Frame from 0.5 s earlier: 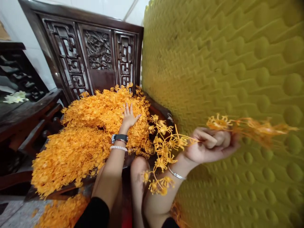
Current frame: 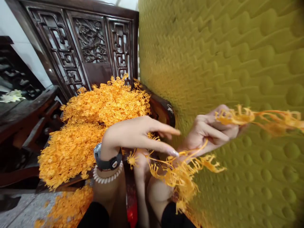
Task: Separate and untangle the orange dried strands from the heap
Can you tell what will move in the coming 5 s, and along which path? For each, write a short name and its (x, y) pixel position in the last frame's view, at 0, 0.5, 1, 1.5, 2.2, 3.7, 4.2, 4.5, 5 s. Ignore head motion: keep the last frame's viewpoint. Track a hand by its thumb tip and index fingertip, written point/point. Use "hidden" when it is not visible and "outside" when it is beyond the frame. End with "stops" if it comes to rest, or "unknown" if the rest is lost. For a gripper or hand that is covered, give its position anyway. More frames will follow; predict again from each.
orange branching flower strand: (202, 149) (186, 134) (155, 123) (144, 125) (143, 124) (163, 121) (144, 125) (153, 134) (151, 127)
small bunch of orange florets: hidden hidden hidden hidden hidden hidden hidden (109, 102) (132, 101)
left hand: (175, 150)/(184, 134) (160, 139)/(163, 143) (121, 90)/(139, 80) (145, 99)/(137, 115) (145, 93)/(133, 118) (158, 112)/(158, 127) (142, 89)/(143, 113) (91, 74)/(105, 111) (134, 84)/(141, 89)
right hand: (245, 123)/(221, 130) (237, 116)/(233, 130) (171, 101)/(170, 101) (158, 102)/(147, 109) (145, 105)/(142, 104) (178, 102)/(167, 127) (169, 97)/(164, 119) (191, 100)/(179, 120) (174, 99)/(163, 123)

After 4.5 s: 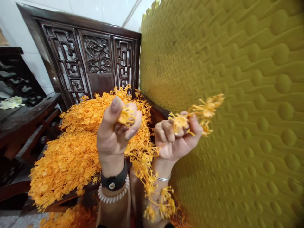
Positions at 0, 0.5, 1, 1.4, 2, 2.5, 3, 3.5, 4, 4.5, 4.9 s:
orange branching flower strand: (161, 146) (161, 139) (161, 140) (161, 142) (162, 143) (165, 142) (171, 156) (156, 154) (156, 151) (153, 146) (152, 146)
small bunch of orange florets: (126, 116) (144, 114) (144, 125) (150, 124) (159, 122) (152, 117) (128, 110) (149, 118) (130, 111) (142, 97) (142, 96)
left hand: (117, 92)/(120, 124) (147, 99)/(152, 103) (166, 126)/(162, 139) (169, 122)/(164, 135) (183, 115)/(170, 122) (161, 100)/(166, 125) (124, 89)/(131, 90) (174, 117)/(164, 119) (140, 94)/(150, 109) (150, 78)/(152, 100) (141, 70)/(143, 96)
right hand: (198, 114)/(187, 132) (185, 114)/(172, 135) (166, 115)/(159, 121) (169, 117)/(165, 120) (175, 111)/(171, 127) (189, 109)/(177, 133) (201, 125)/(190, 149) (154, 125)/(154, 135) (160, 121)/(168, 138) (163, 124)/(170, 145) (157, 125)/(167, 146)

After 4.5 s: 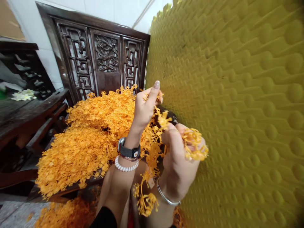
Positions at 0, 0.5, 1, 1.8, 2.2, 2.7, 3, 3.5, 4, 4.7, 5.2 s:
orange branching flower strand: (159, 146) (158, 146) (155, 145) (150, 142) (171, 166) (152, 142) (146, 142) (142, 146) (128, 151) (145, 144) (142, 138)
small bunch of orange florets: (151, 98) (150, 97) (100, 93) (129, 120) (88, 113) (142, 119) (142, 114) (134, 113) (126, 110) (117, 116) (111, 115)
left hand: (161, 81)/(160, 102) (152, 72)/(151, 97) (93, 76)/(103, 92) (139, 98)/(134, 125) (77, 99)/(89, 105) (166, 119)/(145, 126) (157, 114)/(144, 121) (134, 96)/(129, 113) (129, 98)/(126, 111) (121, 100)/(125, 104) (102, 92)/(113, 115)

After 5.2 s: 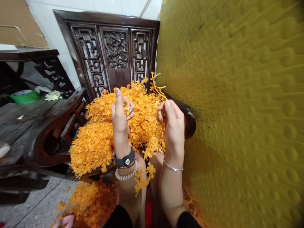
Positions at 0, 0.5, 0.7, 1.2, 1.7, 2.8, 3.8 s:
orange branching flower strand: (156, 130) (160, 125) (159, 126) (176, 111) (183, 112) (195, 150) (194, 138)
small bunch of orange florets: (126, 109) (88, 132) hidden hidden hidden hidden hidden
left hand: (117, 88)/(128, 108) (96, 125)/(97, 124) (104, 133)/(101, 125) (132, 124)/(141, 117) (185, 117)/(186, 110) (118, 98)/(123, 108) (131, 109)/(130, 113)
right hand: (166, 101)/(160, 111) (169, 99)/(163, 109) (167, 99)/(161, 109) (185, 99)/(178, 104) (196, 102)/(189, 101) (229, 117)/(209, 122) (218, 102)/(201, 112)

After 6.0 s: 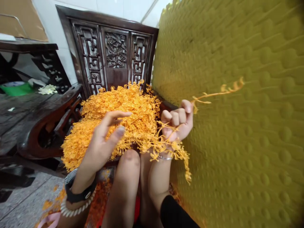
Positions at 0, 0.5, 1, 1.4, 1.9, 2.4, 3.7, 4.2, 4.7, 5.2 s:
orange branching flower strand: (176, 130) (172, 141) (183, 137) (163, 131) (153, 135) (157, 138) (157, 139) (161, 134) (161, 132) (159, 131)
left hand: (123, 126)/(126, 114) (149, 146)/(134, 155) (148, 176)/(142, 196) (127, 134)/(126, 135) (153, 138)/(149, 142) (146, 151)/(145, 164) unknown
right hand: (195, 102)/(183, 113) (189, 103)/(181, 113) (196, 110)/(195, 113) (168, 102)/(170, 106) (147, 104)/(148, 107) (154, 103)/(155, 106) (157, 103)/(159, 106) (164, 103)/(165, 106) (161, 103)/(163, 106) (159, 103)/(160, 107)

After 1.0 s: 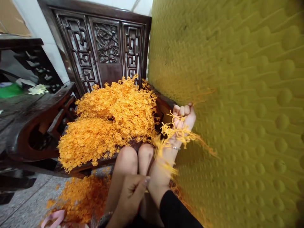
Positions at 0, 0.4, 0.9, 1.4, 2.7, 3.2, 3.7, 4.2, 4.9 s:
orange branching flower strand: (178, 130) (158, 126) (148, 130) (152, 132) (152, 133) (157, 129) (157, 127) (154, 126) (158, 127)
left hand: (143, 171)/(138, 191) (120, 130)/(119, 132) (147, 132)/(144, 137) (140, 147)/(140, 159) unknown
right hand: (192, 102)/(190, 105) (163, 95)/(164, 99) (141, 98)/(142, 101) (148, 97)/(148, 100) (151, 97)/(153, 100) (159, 96)/(159, 99) (156, 97)/(157, 100) (154, 97)/(155, 100) (159, 98)/(160, 101)

